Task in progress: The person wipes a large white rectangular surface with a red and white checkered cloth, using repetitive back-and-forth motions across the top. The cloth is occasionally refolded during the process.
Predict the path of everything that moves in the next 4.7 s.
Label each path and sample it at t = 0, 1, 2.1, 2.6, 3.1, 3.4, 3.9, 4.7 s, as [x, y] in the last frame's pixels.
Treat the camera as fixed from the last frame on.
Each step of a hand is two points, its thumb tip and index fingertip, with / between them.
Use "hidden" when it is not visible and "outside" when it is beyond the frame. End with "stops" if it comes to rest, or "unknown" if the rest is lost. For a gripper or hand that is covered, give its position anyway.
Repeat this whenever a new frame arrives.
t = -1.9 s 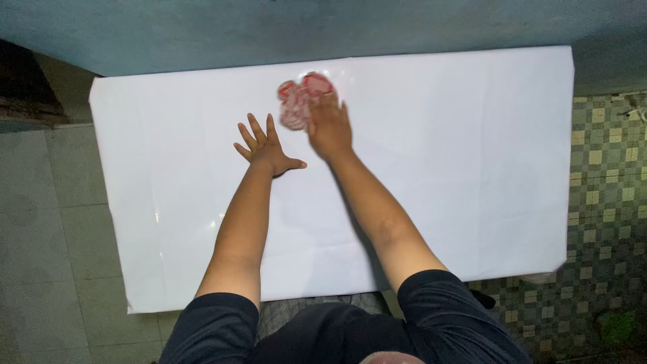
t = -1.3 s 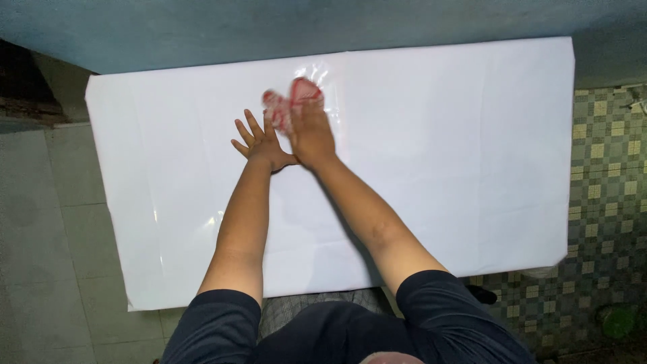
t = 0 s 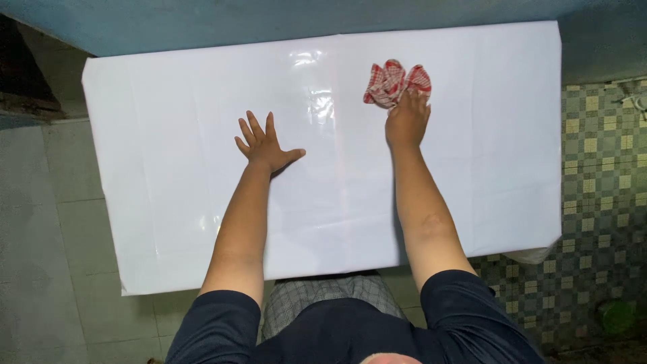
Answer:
red and white checkered cloth: [396, 84] [400, 95] [371, 106] [295, 131] [398, 121] [303, 141] [368, 137] [336, 271]
left hand: [305, 152]/[269, 116] [299, 163]/[271, 132] [302, 181]/[267, 133] [289, 166]/[265, 136] [300, 181]/[267, 133] [302, 180]/[267, 136] [302, 182]/[268, 135] [332, 295]/[337, 259]
right hand: [398, 107]/[405, 91] [402, 115]/[410, 96] [373, 127]/[382, 110] [280, 155]/[280, 141] [376, 138]/[390, 126] [294, 167]/[290, 154] [355, 161]/[360, 148] [345, 260]/[339, 259]

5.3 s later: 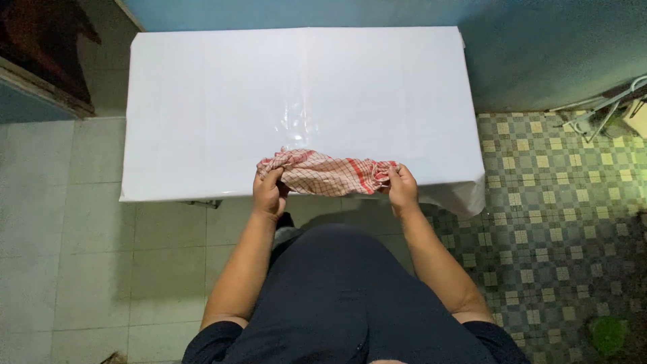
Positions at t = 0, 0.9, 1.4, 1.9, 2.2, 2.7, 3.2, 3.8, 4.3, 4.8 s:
red and white checkered cloth: [326, 173] [325, 154] [317, 132] [322, 104] [297, 109] [309, 107] [346, 100] [303, 122] [306, 119] [351, 115]
left hand: [281, 171]/[275, 164] [282, 154]/[282, 149] [271, 159]/[257, 128] [272, 155]/[255, 120] [272, 158]/[255, 123] [271, 160]/[255, 125] [271, 156]/[255, 120] [271, 157]/[248, 119] [273, 158]/[252, 122] [273, 153]/[254, 130]
right hand: [392, 168]/[387, 165] [351, 151]/[349, 134] [297, 150]/[310, 134] [299, 113]/[307, 99] [288, 125]/[288, 113] [289, 120]/[299, 104] [335, 110]/[351, 94] [292, 127]/[302, 126] [292, 136]/[299, 117] [343, 129]/[348, 116]

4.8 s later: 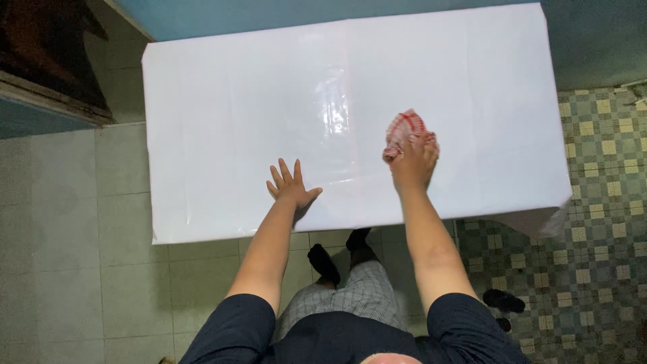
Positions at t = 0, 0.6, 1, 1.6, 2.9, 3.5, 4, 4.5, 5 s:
red and white checkered cloth: [409, 138] [331, 162] [410, 144] [394, 150] [335, 184] [421, 178] [369, 193] [363, 194] [412, 190]
left hand: [320, 191]/[296, 162] [322, 206]/[295, 163] [323, 206]/[296, 162] [323, 207]/[295, 164] [334, 231]/[306, 192] [334, 229]/[307, 200] [331, 227]/[307, 201] [331, 233]/[306, 199] [334, 233]/[308, 198]
right hand: [400, 156]/[405, 138] [328, 182]/[328, 173] [394, 157]/[404, 138] [389, 166]/[393, 146] [331, 212]/[323, 197] [406, 197]/[409, 180] [369, 212]/[363, 198] [348, 214]/[348, 204] [403, 203]/[405, 196]

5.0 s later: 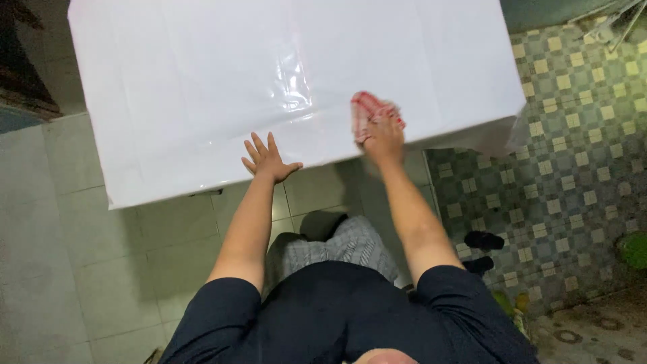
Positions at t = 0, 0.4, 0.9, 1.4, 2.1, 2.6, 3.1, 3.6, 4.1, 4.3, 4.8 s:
red and white checkered cloth: [374, 116] [311, 137] [373, 130] [302, 145] [306, 119] [362, 112] [342, 159] [354, 200] [419, 200] [438, 189] [435, 132]
left hand: [300, 166]/[268, 135] [297, 169]/[269, 137] [302, 165]/[270, 134] [298, 169]/[269, 138] [302, 166]/[270, 136] [302, 167]/[269, 137] [303, 164]/[283, 136] [360, 229]/[367, 211] [401, 207]/[399, 213] [414, 190]/[411, 193] [433, 138]/[428, 137]
right hand: [367, 132]/[368, 123] [301, 168]/[298, 149] [369, 161]/[373, 137] [310, 170]/[309, 155] [301, 149]/[297, 134] [349, 141]/[354, 130] [348, 169]/[348, 155] [362, 206]/[355, 193] [465, 175]/[448, 167] [471, 178]/[461, 164] [436, 144]/[437, 123]

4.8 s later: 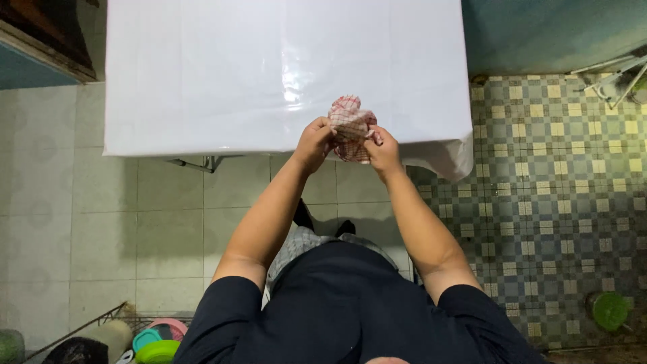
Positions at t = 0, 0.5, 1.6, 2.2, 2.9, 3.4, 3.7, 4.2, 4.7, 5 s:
red and white checkered cloth: [351, 128] [342, 122] [305, 115] [343, 106] [370, 104] [339, 103] [374, 92] [325, 106] [311, 105] [336, 103]
left hand: [337, 129]/[334, 128] [297, 139]/[277, 118] [299, 142]/[274, 117] [301, 136]/[275, 113] [300, 134]/[274, 110] [299, 134]/[273, 109] [300, 133]/[273, 108] [301, 134]/[274, 112] [303, 136]/[276, 113] [294, 129]/[270, 108]
right hand: [359, 142]/[364, 125] [328, 143]/[342, 120] [293, 139]/[288, 123] [319, 116]/[332, 105] [345, 107]/[362, 97] [323, 116]/[333, 104] [348, 101]/[366, 92] [311, 117]/[319, 105] [296, 116]/[304, 110] [324, 111]/[331, 102]

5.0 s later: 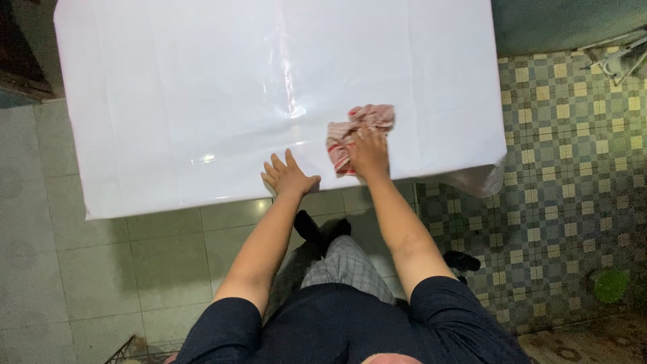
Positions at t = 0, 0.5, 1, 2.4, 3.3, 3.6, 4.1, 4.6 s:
red and white checkered cloth: [359, 135] [349, 125] [397, 120] [344, 123] [384, 108] [371, 109] [361, 116] [319, 124]
left hand: [319, 177]/[286, 151] [314, 176]/[282, 132] stops
right hand: [346, 147]/[352, 133] [329, 145]/[332, 131] [382, 134]/[391, 122] [333, 136]/[337, 125] [364, 119]/[378, 106] [340, 119]/[354, 109] [349, 131]/[356, 118] [302, 144]/[306, 132]

